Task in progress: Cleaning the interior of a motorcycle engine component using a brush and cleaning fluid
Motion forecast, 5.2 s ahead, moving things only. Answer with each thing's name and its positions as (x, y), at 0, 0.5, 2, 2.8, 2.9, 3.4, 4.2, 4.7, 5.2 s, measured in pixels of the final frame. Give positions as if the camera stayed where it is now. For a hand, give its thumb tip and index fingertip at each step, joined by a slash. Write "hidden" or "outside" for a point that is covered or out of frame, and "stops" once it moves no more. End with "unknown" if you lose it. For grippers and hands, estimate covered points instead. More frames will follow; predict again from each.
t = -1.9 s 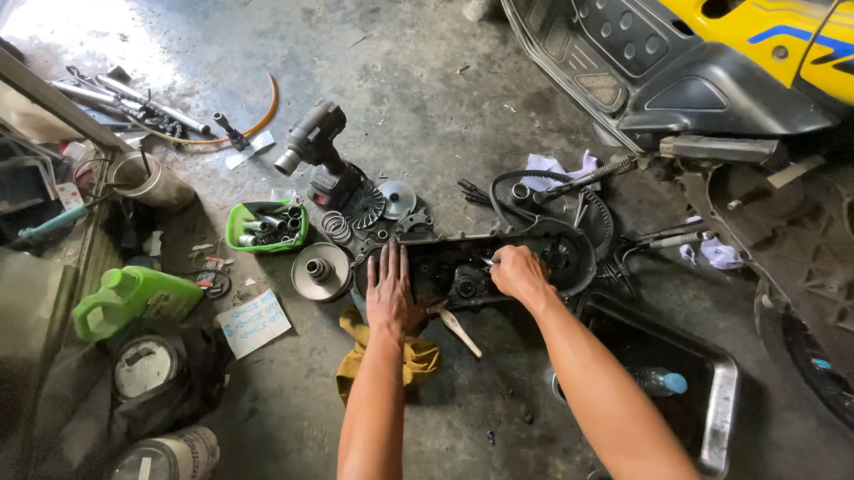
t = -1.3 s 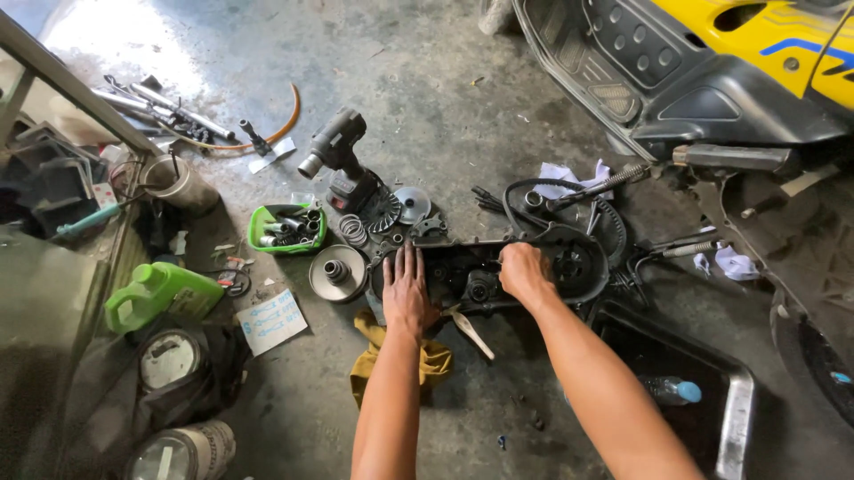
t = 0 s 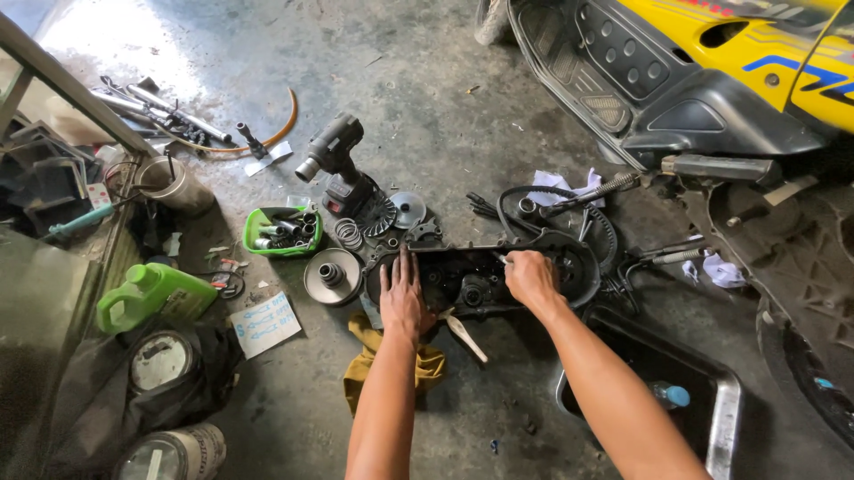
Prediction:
small white cleaning toothbrush: (504, 259) (498, 267) (488, 267) (495, 263) (496, 263) (502, 268) (506, 263) (505, 267) (503, 258)

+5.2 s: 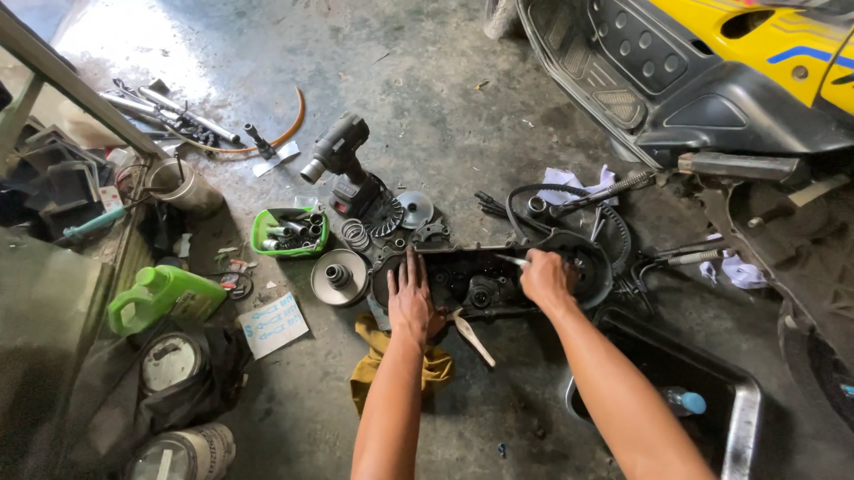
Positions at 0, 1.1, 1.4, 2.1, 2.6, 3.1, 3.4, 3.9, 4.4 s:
small white cleaning toothbrush: (514, 260) (493, 282) (489, 280) (469, 268) (463, 267) (482, 278) (492, 284) (502, 276) (501, 270)
left hand: (441, 309)/(418, 258) (428, 301)/(423, 255) (422, 303)/(424, 256) (424, 295)/(424, 256) (434, 277)/(425, 259) (434, 278)/(426, 259) (435, 286)/(428, 257) (429, 300)/(427, 260) (427, 300)/(427, 262)
right hand: (524, 266)/(524, 265) (491, 307)/(500, 283) (482, 296)/(497, 284) (457, 282)/(471, 273) (450, 274)/(458, 274) (471, 301)/(484, 293) (490, 305)/(491, 300) (516, 279)/(511, 283) (513, 273)/(520, 271)

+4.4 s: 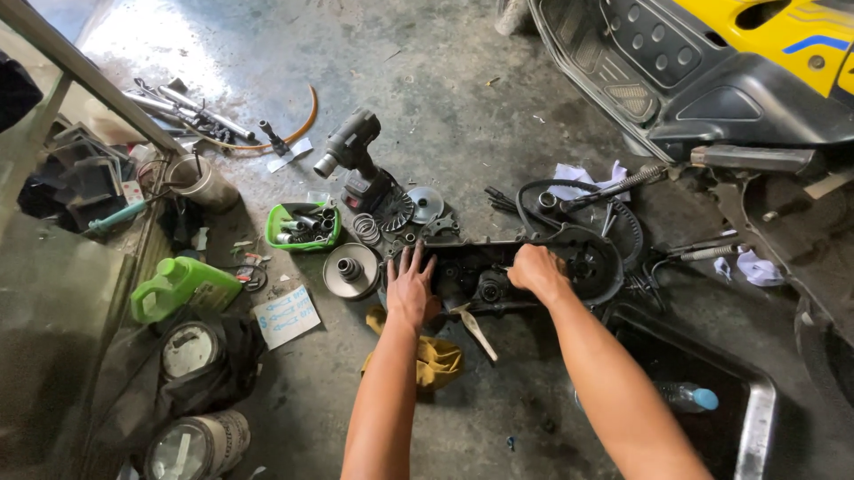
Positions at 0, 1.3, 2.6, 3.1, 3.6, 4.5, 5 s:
small white cleaning toothbrush: (506, 268) (517, 263) (500, 263) (509, 267) (513, 268) (501, 277) (497, 284)
left hand: (432, 298)/(432, 259) (435, 298)/(432, 262) (423, 283)/(432, 266) (425, 284)/(433, 267) (425, 284)/(433, 266) (415, 310)/(412, 241) (400, 317)/(413, 245)
right hand: (517, 271)/(525, 269) (526, 264)/(527, 262) (512, 264)/(509, 262) (525, 267)/(526, 269) (536, 263)/(535, 267) (507, 288)/(503, 284) (501, 311)/(499, 294)

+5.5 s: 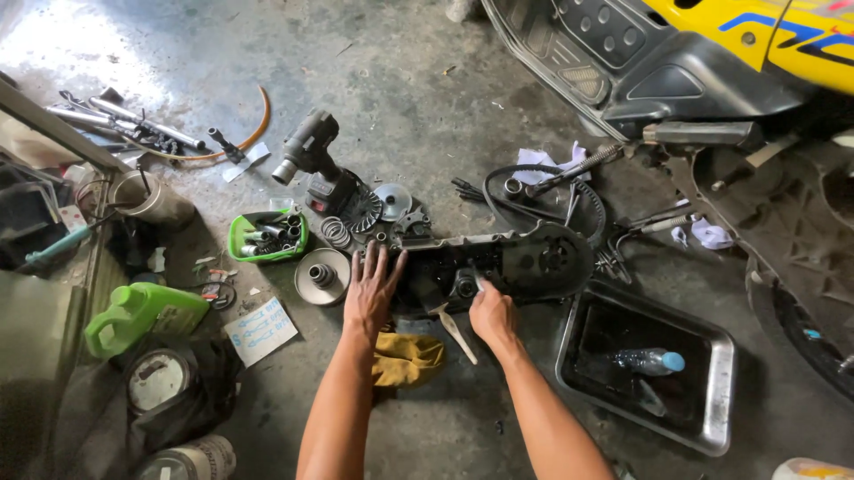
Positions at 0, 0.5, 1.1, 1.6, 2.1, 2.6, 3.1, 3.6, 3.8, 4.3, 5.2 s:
small white cleaning toothbrush: (476, 277) (476, 279) (480, 281) (494, 280) (500, 277) (505, 282) (500, 280) (499, 281) (494, 274) (492, 275) (507, 280)
right hand: (482, 295)/(477, 282) (468, 303)/(474, 286) (483, 304)/(477, 285) (506, 293)/(493, 282) (511, 289)/(502, 281) (517, 288)/(502, 281) (519, 285)/(504, 281) (521, 289)/(505, 282) (511, 282)/(496, 275) (509, 279)/(496, 274) (526, 282)/(515, 278)

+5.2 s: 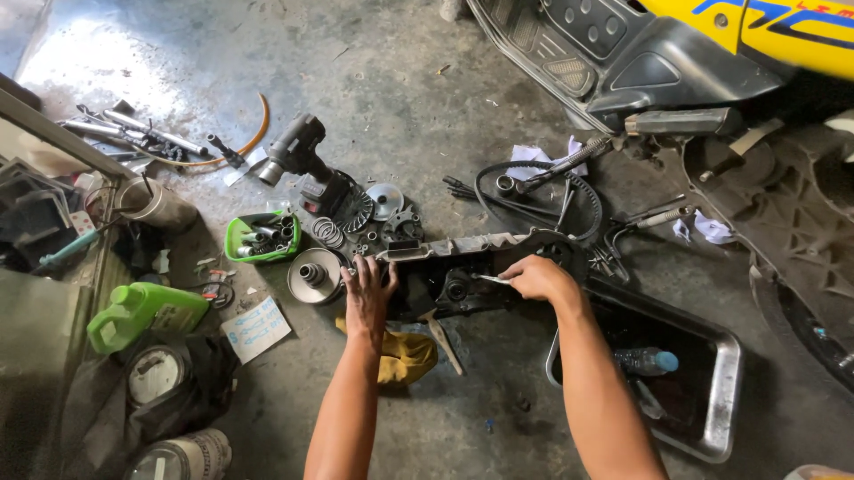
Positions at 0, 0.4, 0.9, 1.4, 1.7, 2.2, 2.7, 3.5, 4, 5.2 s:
small white cleaning toothbrush: (494, 279) (493, 290) (492, 271) (484, 270) (495, 274) (495, 281) (498, 280) (490, 281) (494, 283) (464, 284)
right hand: (512, 280)/(503, 277) (508, 294)/(503, 289) (500, 280)/(499, 272) (494, 279)/(492, 273) (510, 280)/(506, 276) (506, 290)/(503, 286) (507, 289)/(504, 287) (496, 294)/(496, 291) (500, 292)/(498, 291) (473, 303)/(464, 288)

